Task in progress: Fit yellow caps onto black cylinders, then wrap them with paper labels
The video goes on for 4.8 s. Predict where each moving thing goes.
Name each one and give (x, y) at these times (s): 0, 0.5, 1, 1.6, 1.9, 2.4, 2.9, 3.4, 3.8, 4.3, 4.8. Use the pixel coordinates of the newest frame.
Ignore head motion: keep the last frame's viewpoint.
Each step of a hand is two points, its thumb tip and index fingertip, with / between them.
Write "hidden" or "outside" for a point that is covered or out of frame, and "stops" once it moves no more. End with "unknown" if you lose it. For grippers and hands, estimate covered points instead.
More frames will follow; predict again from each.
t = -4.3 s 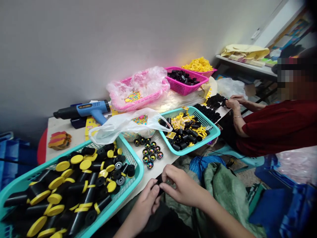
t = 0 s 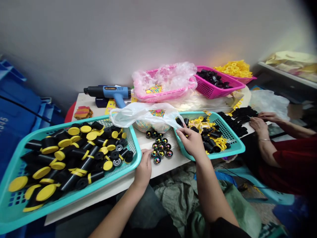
black cylinder with colored beads: (149, 134) (149, 134) (149, 134) (149, 134) hidden hidden hidden (143, 201) (148, 198) (139, 189) (141, 194)
yellow cap: hidden hidden hidden hidden hidden hidden hidden hidden hidden (143, 199) (187, 172)
left hand: (148, 155)/(152, 152) (166, 118)/(172, 114) (134, 134)/(139, 129) (117, 174)/(125, 170) (141, 141)/(140, 141) unknown
right hand: (177, 132)/(174, 134) (174, 136)/(170, 136) (149, 136)/(150, 129) (149, 135)/(150, 134) (142, 136)/(143, 131) (161, 112)/(161, 108) (201, 132)/(197, 132) unknown

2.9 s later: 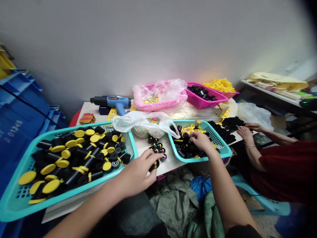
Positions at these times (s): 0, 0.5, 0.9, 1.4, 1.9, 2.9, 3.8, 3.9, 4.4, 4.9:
black cylinder with colored beads: hidden (138, 205) (143, 202) (135, 193) (136, 198) (136, 199) (135, 195) (136, 194) (136, 190) (136, 191)
yellow cap: hidden hidden hidden (138, 190) (179, 174) (169, 159) (180, 146) (168, 125) (137, 184) (128, 190)
left hand: (154, 169)/(164, 158) (132, 214)/(144, 195) (135, 212)/(143, 196) (124, 205)/(130, 188) (129, 202)/(136, 190) (132, 202)/(138, 190) (127, 201)/(135, 189) (127, 203)/(135, 189) (126, 198)/(130, 181) (128, 198)/(129, 180)

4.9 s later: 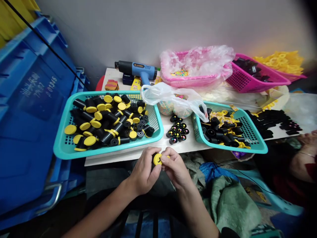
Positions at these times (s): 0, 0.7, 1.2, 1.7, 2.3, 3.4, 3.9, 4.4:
black cylinder with colored beads: (155, 161) (156, 165) (157, 171) hidden hidden hidden hidden hidden
black cylinder with colored beads: (173, 140) (173, 140) (173, 140) (173, 140) (173, 140) (170, 157) (168, 160) (169, 169)
yellow cap: (158, 159) (159, 167) (160, 169) hidden hidden hidden hidden hidden
yellow cap: hidden hidden hidden hidden hidden (176, 156) (172, 160) (173, 169)
left hand: (158, 165)/(160, 151) (158, 174)/(161, 155) (162, 170)/(168, 158) (136, 122)/(137, 109) (168, 138)/(170, 129) (173, 162)/(176, 151) (173, 167)/(176, 156) (173, 174)/(180, 160)
right hand: (161, 158)/(164, 160) (172, 158)/(153, 161) (168, 170)/(156, 161) (236, 119)/(232, 118) unknown

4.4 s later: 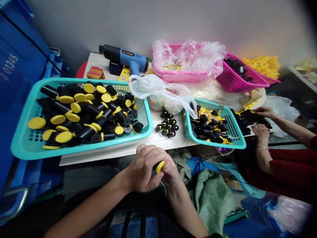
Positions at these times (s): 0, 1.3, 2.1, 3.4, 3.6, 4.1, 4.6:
black cylinder with colored beads: (158, 128) (158, 128) (158, 128) (154, 157) (155, 157) (161, 166) (162, 166)
yellow cap: hidden hidden (225, 104) (156, 157) (158, 160) (163, 167) (164, 167)
left hand: (160, 172)/(167, 158) (162, 173)/(169, 156) (162, 137)/(160, 125) (157, 163)/(163, 155) (157, 167)/(163, 153) (162, 172)/(170, 164) (165, 172)/(173, 165)
right hand: (164, 167)/(152, 158) (162, 168)/(153, 159) (221, 105)/(220, 106) (160, 158)/(162, 148) (165, 159)/(152, 148) (168, 167)/(151, 156) (168, 163)/(156, 158)

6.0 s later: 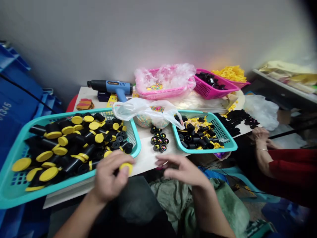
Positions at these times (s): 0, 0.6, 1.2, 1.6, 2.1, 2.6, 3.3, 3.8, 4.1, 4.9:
black cylinder with colored beads: (157, 147) (157, 147) (154, 150) (146, 168) (141, 171) (143, 182) (151, 189) (149, 181) (105, 156) hidden
yellow cap: hidden hidden (193, 144) (152, 167) (145, 170) (145, 182) (154, 190) (152, 186) (109, 156) hidden
left hand: (128, 164)/(134, 165) (155, 154)/(157, 147) (155, 151)/(154, 146) (147, 174)/(149, 162) (145, 177)/(145, 162) (146, 186)/(150, 176) (157, 201)/(157, 181) (149, 197)/(160, 170) (107, 149)/(116, 150) (154, 142)/(153, 136)
right hand: (165, 173)/(156, 159) (194, 121)/(196, 122) (211, 129)/(199, 139) (155, 166)/(151, 155) (146, 171)/(151, 158) (148, 178)/(142, 173) (157, 198)/(138, 178) (152, 197)/(140, 171) (186, 115)/(183, 117) (201, 116)/(200, 114)

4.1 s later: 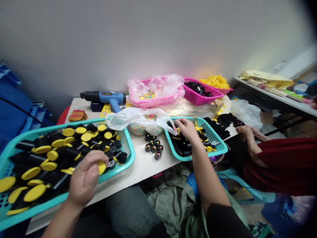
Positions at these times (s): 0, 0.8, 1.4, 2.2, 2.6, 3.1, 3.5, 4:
black cylinder with colored beads: (148, 147) (146, 146) (139, 178) (135, 186) (138, 190) (139, 185) (111, 168) hidden
yellow cap: hidden (192, 122) (149, 170) (137, 186) (139, 191) (141, 184) (113, 170) hidden
left hand: (98, 161)/(108, 161) (148, 150)/(147, 144) (138, 186)/(142, 171) (137, 191)/(140, 172) (140, 195)/(143, 179) (142, 191)/(143, 174) (114, 169)/(119, 155) (155, 168)/(154, 163)
right hand: (177, 122)/(175, 124) (191, 122)/(190, 120) (157, 173)/(153, 172) (143, 182)/(146, 175) (141, 184)/(132, 182) (143, 180)/(132, 179) (164, 152)/(158, 148) (179, 123)/(182, 124)

